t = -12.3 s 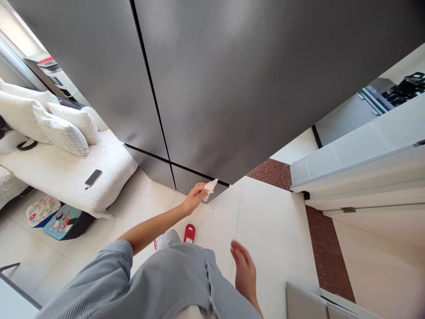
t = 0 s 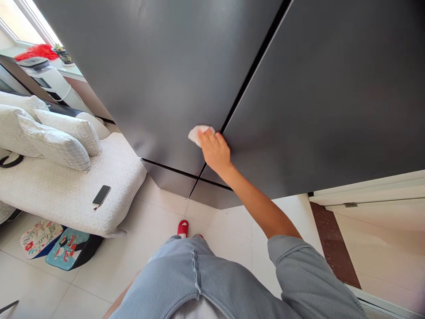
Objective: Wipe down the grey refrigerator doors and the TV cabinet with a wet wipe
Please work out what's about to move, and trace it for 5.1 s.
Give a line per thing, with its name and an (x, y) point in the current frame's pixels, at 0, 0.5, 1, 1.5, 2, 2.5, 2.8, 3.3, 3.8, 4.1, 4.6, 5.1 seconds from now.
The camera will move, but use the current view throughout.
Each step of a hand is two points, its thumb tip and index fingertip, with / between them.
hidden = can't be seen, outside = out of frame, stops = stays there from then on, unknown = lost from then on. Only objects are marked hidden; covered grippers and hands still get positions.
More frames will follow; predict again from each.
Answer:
white wet wipe: (200, 135) (190, 145) (183, 190) (199, 193) (175, 153) (218, 136) (223, 127) (218, 149) (221, 151) (228, 156) (236, 92) (224, 155)
right hand: (202, 146)/(194, 133) (193, 157)/(185, 144) (187, 183)/(180, 189) (205, 188)/(199, 187) (219, 213)/(212, 213) (227, 226)/(226, 223) (265, 209)/(267, 208) (263, 198)/(266, 194) (261, 198)/(266, 193) stops

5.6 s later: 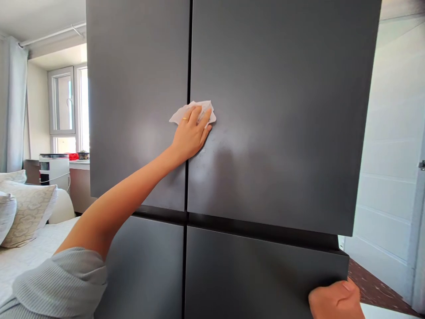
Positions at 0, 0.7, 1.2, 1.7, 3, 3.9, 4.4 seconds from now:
white wet wipe: (196, 113) (217, 160) (221, 144) (216, 143) (214, 125) (224, 150) (218, 150)
left hand: (213, 127)/(210, 110) (225, 169)/(229, 155) (218, 155)/(231, 142) (215, 153)/(225, 141) (214, 139)/(224, 123) (215, 159)/(233, 148) (209, 158)/(227, 148)

